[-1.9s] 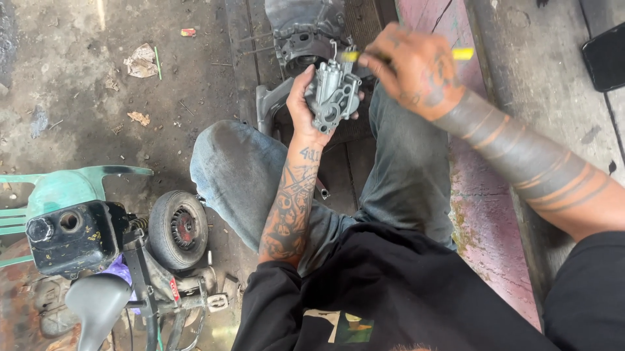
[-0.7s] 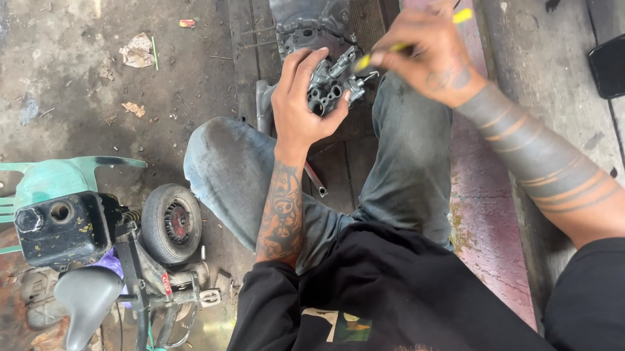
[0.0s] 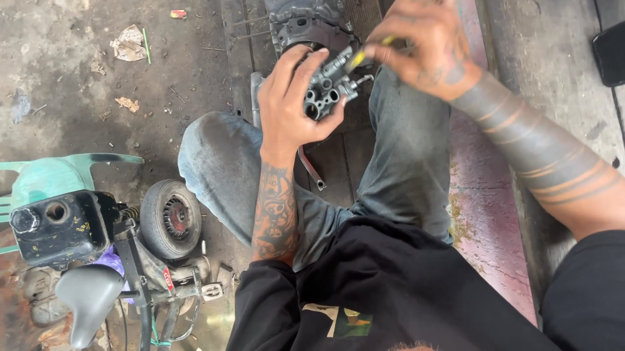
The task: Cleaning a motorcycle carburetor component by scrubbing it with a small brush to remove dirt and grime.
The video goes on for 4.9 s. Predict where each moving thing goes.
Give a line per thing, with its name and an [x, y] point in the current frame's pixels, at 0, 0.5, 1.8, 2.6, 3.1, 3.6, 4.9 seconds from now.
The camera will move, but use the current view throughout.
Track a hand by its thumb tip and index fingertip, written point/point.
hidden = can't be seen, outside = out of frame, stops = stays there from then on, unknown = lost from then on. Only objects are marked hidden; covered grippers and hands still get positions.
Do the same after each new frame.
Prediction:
silver metal carburetor: [323, 86] [321, 87] [294, 75] [299, 69] [288, 70] [299, 75] [318, 85]
small yellow-handled brush: [401, 34] [390, 51] [384, 56] [393, 51] [392, 46] [384, 55] [409, 28]
left hand: [341, 93]/[324, 54] [337, 100]/[317, 60] [306, 85]/[270, 49] [317, 81]/[279, 48] [291, 80]/[258, 47] [282, 81]/[271, 46] [292, 70]/[316, 43]
right hand: [364, 48]/[374, 44] [361, 70]/[362, 63] [353, 61]/[355, 54] [356, 62]/[359, 54] [362, 47]/[365, 47] [351, 60]/[351, 53] [367, 41]/[371, 39]

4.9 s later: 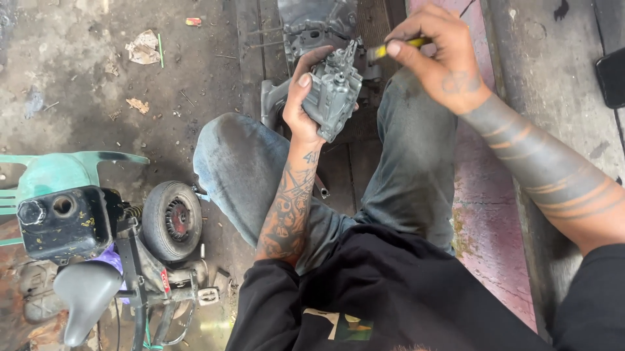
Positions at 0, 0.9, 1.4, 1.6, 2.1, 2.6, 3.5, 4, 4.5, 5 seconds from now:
silver metal carburetor: [331, 92] [341, 88] [346, 86] [345, 87] [341, 83] [343, 84] [335, 78] [327, 76] [329, 73] [334, 76]
small yellow-handled brush: [422, 42] [400, 70] [402, 64] [399, 73] [415, 54] [415, 59] [419, 60] [420, 56] [409, 61] [403, 64]
left hand: [308, 76]/[331, 52] [318, 66]/[347, 60] [327, 67]/[347, 62] [327, 64]/[346, 65] [320, 61]/[343, 65] [322, 61]/[337, 65] [322, 61]/[315, 51] [327, 63]/[302, 47] [349, 70]/[311, 40] [353, 69]/[318, 40]
right hand: [381, 52]/[385, 50] [353, 88]/[363, 78] [355, 83]/[365, 77] [357, 83]/[367, 77] [362, 72]/[375, 66] [366, 70]/[376, 66] [370, 60]/[383, 59] [367, 66]/[379, 65] [361, 82]/[375, 76] [357, 87]/[370, 79]

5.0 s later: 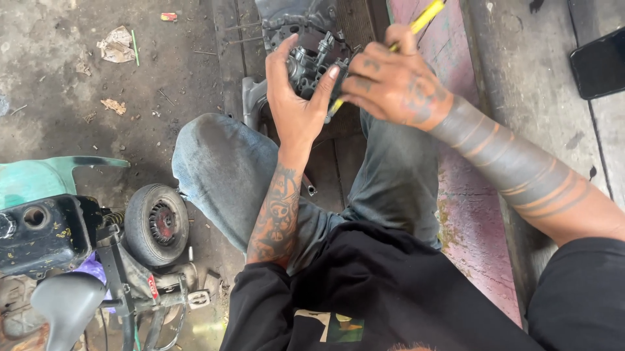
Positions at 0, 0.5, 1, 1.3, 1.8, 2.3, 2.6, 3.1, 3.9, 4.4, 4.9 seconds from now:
silver metal carburetor: [314, 74] [314, 74] [313, 75] [314, 76] [316, 75] [316, 76] [312, 76] [311, 76] [315, 74] [317, 77] [326, 81]
small yellow-handled brush: [385, 59] [383, 61] [388, 48] [394, 39] [400, 41] [392, 58] [382, 67] [392, 59] [397, 41] [401, 32] [408, 39]
left hand: [333, 67]/[296, 37] [330, 66]/[293, 37] [330, 66]/[297, 40] [328, 65]/[295, 39] [324, 62]/[294, 41] [323, 63]/[292, 41] [318, 61]/[288, 41] [318, 61]/[289, 42] [322, 62]/[292, 41] [321, 64]/[292, 43] [330, 67]/[303, 43]
right hand: [340, 84]/[352, 75] [341, 79]/[354, 76] [339, 77]/[351, 73] [346, 70]/[356, 64] [338, 73]/[352, 68] [338, 75]/[352, 71] [334, 82]/[347, 76] [339, 74]/[352, 70] [343, 70]/[356, 68] [350, 62]/[362, 60] [348, 69]/[358, 58]

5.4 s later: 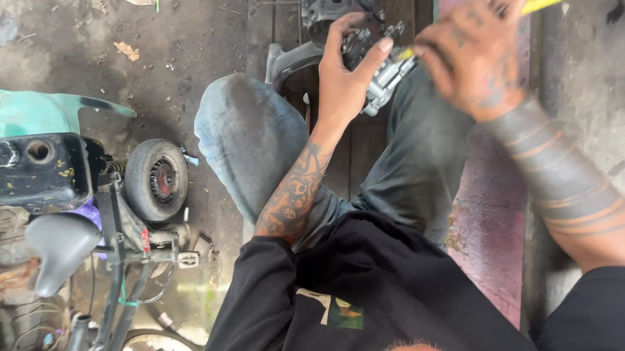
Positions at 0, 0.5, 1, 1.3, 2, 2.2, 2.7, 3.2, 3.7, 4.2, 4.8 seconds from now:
silver metal carburetor: [377, 66] [375, 63] [371, 79] [374, 110] [362, 101] [369, 92] [366, 94] [362, 98] [369, 104] [373, 104] [378, 105]
small yellow-handled brush: [477, 26] [463, 40] [443, 84] [433, 89] [461, 57] [448, 67] [436, 90] [467, 69] [460, 71] [470, 69] [464, 71]
left hand: [384, 47]/[365, 22] [388, 46]/[371, 19] [381, 60]/[372, 39] [379, 80]/[373, 74] [349, 77]/[377, 89] [353, 70]/[383, 83] [347, 67]/[384, 79] [346, 72]/[390, 76] [354, 73]/[394, 82] [353, 76]/[392, 75] [360, 78]/[396, 83]
right hand: [409, 45]/[419, 44] [408, 62]/[420, 52] [399, 92]/[405, 85] [384, 106]/[389, 100] [407, 69]/[419, 71] [398, 85]/[411, 80] [403, 90]/[411, 89] [412, 82]/[425, 79] [414, 78]/[427, 74] [428, 60]/[440, 60] [425, 63]/[436, 63]

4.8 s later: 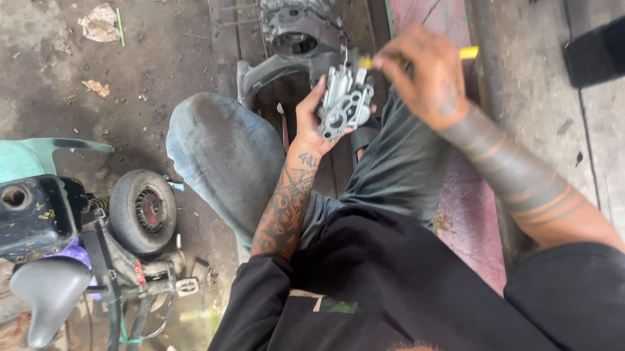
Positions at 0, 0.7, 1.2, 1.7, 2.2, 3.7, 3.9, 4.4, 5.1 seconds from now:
silver metal carburetor: [345, 101] [347, 105] [335, 94] [334, 100] [332, 96] stops
small yellow-handled brush: [414, 59] [414, 66] [447, 18] [416, 45] [414, 48] [415, 51] [419, 46] [416, 49] [420, 53]
left hand: [323, 79]/[358, 79] [330, 83]/[355, 72] [354, 107]/[322, 54] [357, 111]/[330, 62] [353, 110]/[328, 64] [359, 103]/[323, 53] [361, 105]/[325, 52] [354, 99]/[315, 46] [347, 100]/[352, 73]
right hand: [378, 56]/[388, 55] [378, 56]/[390, 54] [404, 33]/[416, 36] [374, 65]/[385, 58] [371, 63]/[381, 58] [362, 69]/[375, 64] [361, 66]/[377, 58] [358, 67]/[371, 58] [380, 52]/[391, 54]

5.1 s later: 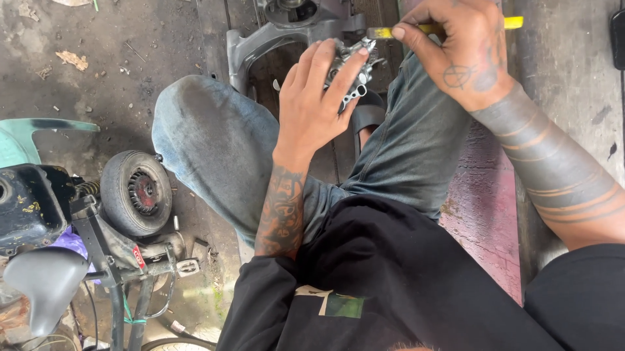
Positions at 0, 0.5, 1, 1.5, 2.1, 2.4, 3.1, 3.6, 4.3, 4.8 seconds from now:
silver metal carburetor: [340, 74] [336, 70] [321, 84] [323, 90] [324, 101] [322, 100] [318, 101] [313, 102] [321, 109] [349, 120]
small yellow-handled brush: [443, 28] [442, 53] [409, 62] [416, 56] [422, 36] [439, 29] [415, 50] [407, 50] [426, 31] [418, 46]
left hand: [354, 83]/[362, 53] [348, 77]/[362, 69] [341, 95]/[338, 97] [341, 96]/[344, 104] [339, 112]/[345, 121] [340, 119]/[345, 121] [339, 117]/[343, 121] [330, 118]/[335, 121] [340, 123]/[347, 128] [355, 134]/[356, 140]
right hand: [396, 26]/[408, 29] [392, 59]/[409, 57] [382, 53]/[388, 48] [383, 54]/[387, 46] [390, 44]/[399, 41] [394, 44]/[394, 41] [381, 53]/[383, 52] [372, 60]/[374, 56] [386, 50]/[392, 42] [387, 73]/[387, 70]

